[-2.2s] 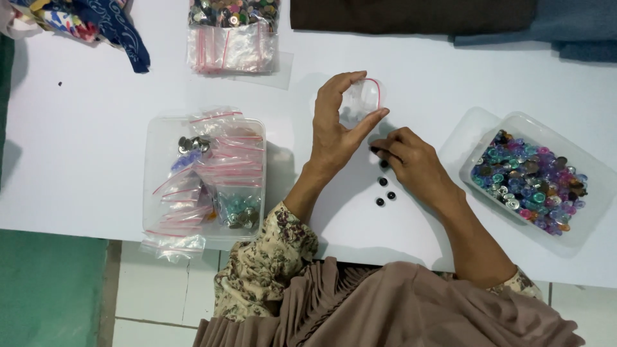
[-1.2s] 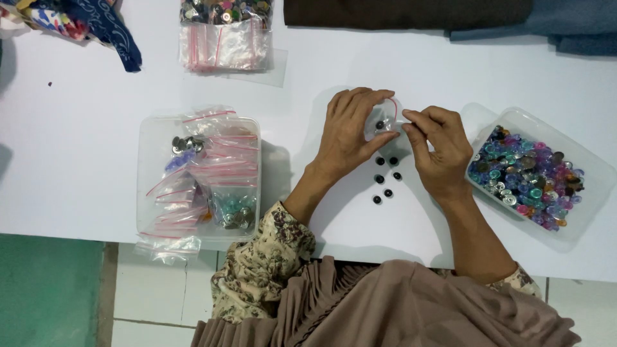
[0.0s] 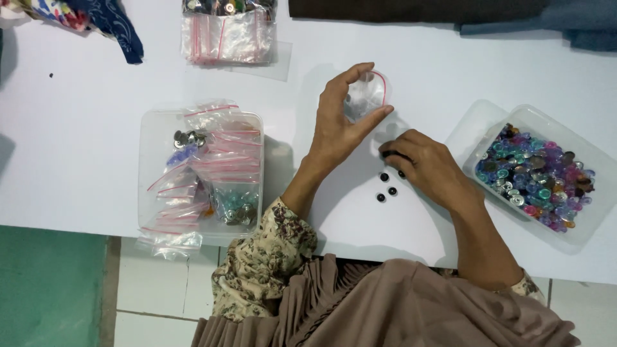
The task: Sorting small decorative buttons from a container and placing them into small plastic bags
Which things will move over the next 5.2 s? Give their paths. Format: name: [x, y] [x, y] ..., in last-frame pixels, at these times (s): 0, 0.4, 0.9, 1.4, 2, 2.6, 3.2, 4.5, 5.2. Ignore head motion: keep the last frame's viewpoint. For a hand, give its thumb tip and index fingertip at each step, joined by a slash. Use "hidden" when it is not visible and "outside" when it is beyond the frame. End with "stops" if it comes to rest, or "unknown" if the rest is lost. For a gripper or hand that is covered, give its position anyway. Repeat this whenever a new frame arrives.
small clear zip bag with red seal: [366, 95] [382, 109] [389, 116] [388, 113] [374, 104] [396, 123] [398, 126] [401, 126] [406, 124]
round black button: [386, 153] [410, 124] hidden hidden hidden hidden hidden hidden hidden
round black button: [396, 154] [424, 129] [425, 127] hidden hidden hidden hidden hidden hidden
round black button: [384, 176] [384, 176] [384, 176] [384, 176] [377, 175] [418, 131] hidden hidden hidden
round black button: [401, 174] [401, 174] [401, 174] [401, 174] [391, 177] [431, 136] hidden hidden hidden
round black button: [381, 198] [381, 198] [381, 198] [381, 198] [381, 198] [381, 198] [381, 198] [427, 136] hidden
round black button: [392, 191] [392, 191] [392, 191] [392, 191] [392, 191] [392, 191] [392, 191] [439, 139] hidden
left hand: [388, 111]/[368, 67] [402, 124]/[390, 78] [409, 133]/[399, 87] [407, 130]/[396, 83] [394, 120]/[383, 79] [414, 142]/[411, 101] [416, 146]/[414, 102] [416, 153]/[417, 104] [412, 143]/[418, 101]
right hand: [390, 158]/[381, 150] [409, 127]/[411, 114] [414, 123]/[416, 110] [414, 127]/[417, 117] [377, 179]/[370, 174] [414, 134]/[420, 122] [420, 131]/[426, 119] [423, 140]/[430, 123] [445, 129]/[448, 118]

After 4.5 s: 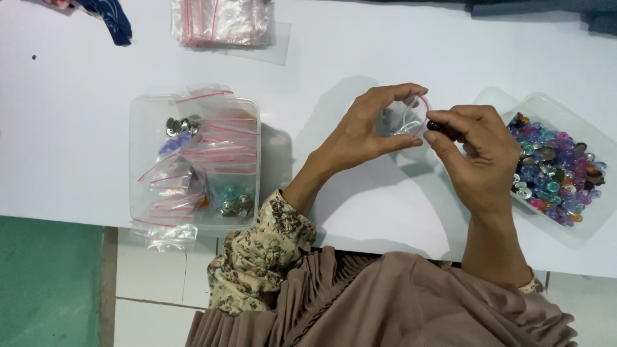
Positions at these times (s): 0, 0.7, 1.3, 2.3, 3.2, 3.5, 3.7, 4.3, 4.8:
small clear zip bag with red seal: [405, 115] [410, 113] [390, 128] [421, 96] [420, 92] [426, 83] [419, 101] [422, 90] [424, 76]
left hand: [420, 144]/[422, 91] [417, 133]/[424, 88] [390, 89]/[421, 88] [394, 113]/[405, 84] [402, 101]/[402, 102] [404, 103]/[403, 99] [399, 105]/[396, 102] [401, 101]/[397, 100] [404, 97]/[399, 96]
right hand: [428, 130]/[436, 112] [452, 118]/[456, 106] [400, 125]/[405, 111] [406, 110]/[416, 107] [407, 103]/[410, 104] [412, 99]/[414, 105] [403, 104]/[408, 107] [413, 88]/[412, 102] [417, 91]/[414, 99]

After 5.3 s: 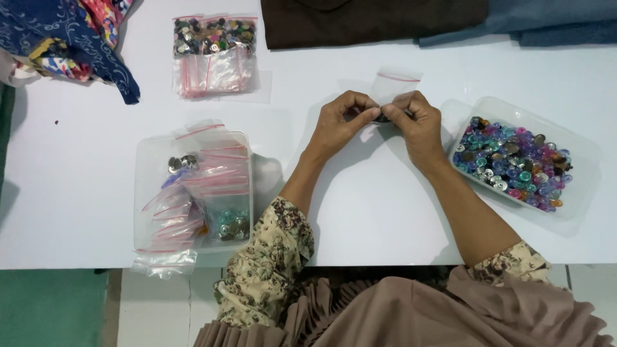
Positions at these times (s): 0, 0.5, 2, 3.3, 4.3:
small clear zip bag with red seal: [394, 93] [382, 88] [384, 87] [399, 94] [388, 94]
right hand: [386, 106]/[388, 115] [383, 105]/[387, 111] [389, 105]/[389, 102] [387, 109]/[389, 108] [383, 112]/[387, 113]

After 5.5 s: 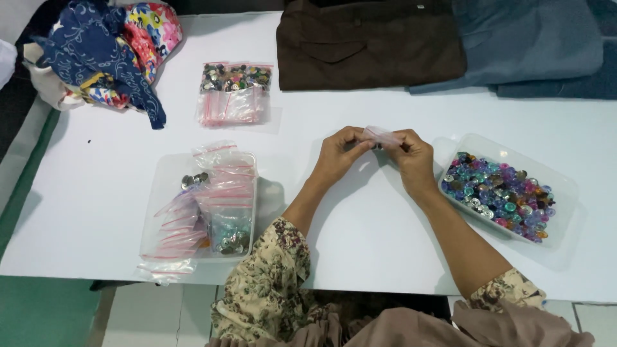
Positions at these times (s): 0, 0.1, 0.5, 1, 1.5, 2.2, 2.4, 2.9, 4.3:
small clear zip bag with red seal: [381, 138] [379, 145] [381, 138] [380, 143] [385, 142] [374, 154] [374, 155] [383, 159] [380, 134]
left hand: [374, 145]/[371, 142] [374, 148]/[370, 144] [377, 148]/[369, 146] [377, 145]/[376, 142] [379, 146]/[377, 144] [374, 154]/[370, 151] [373, 156]/[370, 149] [387, 170]/[382, 159] [379, 157]/[376, 140]
right hand: [384, 141]/[384, 141] [380, 144]/[379, 138] [383, 142]/[384, 136] [383, 141]/[386, 131] [390, 142]/[401, 119] [371, 157]/[384, 153] [373, 157]/[388, 156] [386, 154]/[389, 152] [384, 148]/[388, 144]

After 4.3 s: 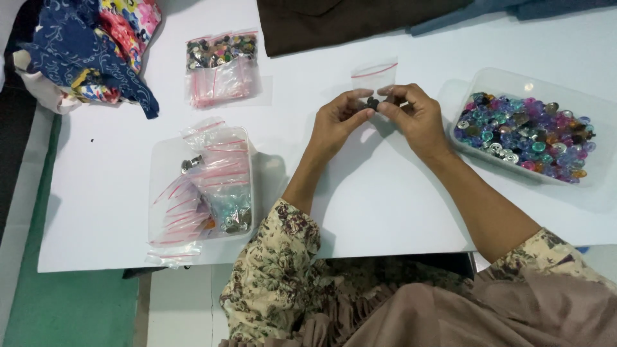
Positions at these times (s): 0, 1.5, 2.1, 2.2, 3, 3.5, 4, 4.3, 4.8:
small clear zip bag with red seal: [373, 85] [381, 91] [381, 89] [384, 89] [387, 94] [391, 99] [380, 100] [380, 103] [367, 122]
left hand: [375, 111]/[369, 93] [374, 107]/[370, 107] [375, 107]/[370, 108] [371, 106]/[370, 107] [379, 110]/[375, 110] [379, 110]/[377, 105] [370, 103]/[369, 103] [374, 111]/[372, 107] [363, 115]/[363, 112]
right hand: [378, 101]/[383, 95] [370, 114]/[375, 111] [374, 106]/[379, 104] [380, 103]/[382, 101] [392, 93]/[397, 88] [390, 96]/[397, 93] [395, 90]/[399, 89] [390, 93]/[392, 92] [379, 109]/[381, 106]

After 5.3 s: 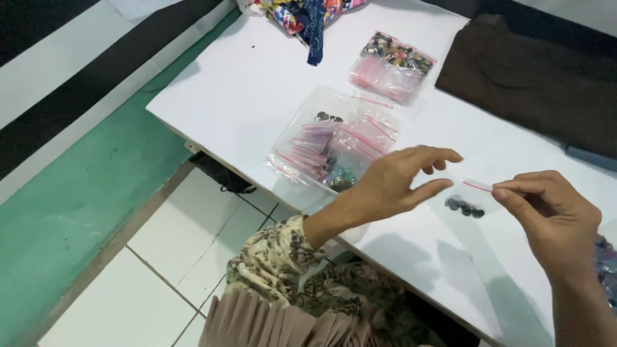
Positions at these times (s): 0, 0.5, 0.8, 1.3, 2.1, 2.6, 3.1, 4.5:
small clear zip bag with red seal: [471, 198] [373, 106] [345, 76] [330, 109] hidden hidden hidden hidden
left hand: [449, 184]/[458, 160] [322, 140]/[325, 129] [313, 131]/[316, 129] [308, 134]/[315, 121] [572, 228]/[580, 241] [559, 277]/[582, 245] [582, 281]/[600, 270] [578, 301]/outside
right hand: [496, 191]/[502, 188] [391, 82]/[394, 82] [348, 65]/[351, 60] [341, 107]/[339, 94] outside [616, 316]/outside outside outside

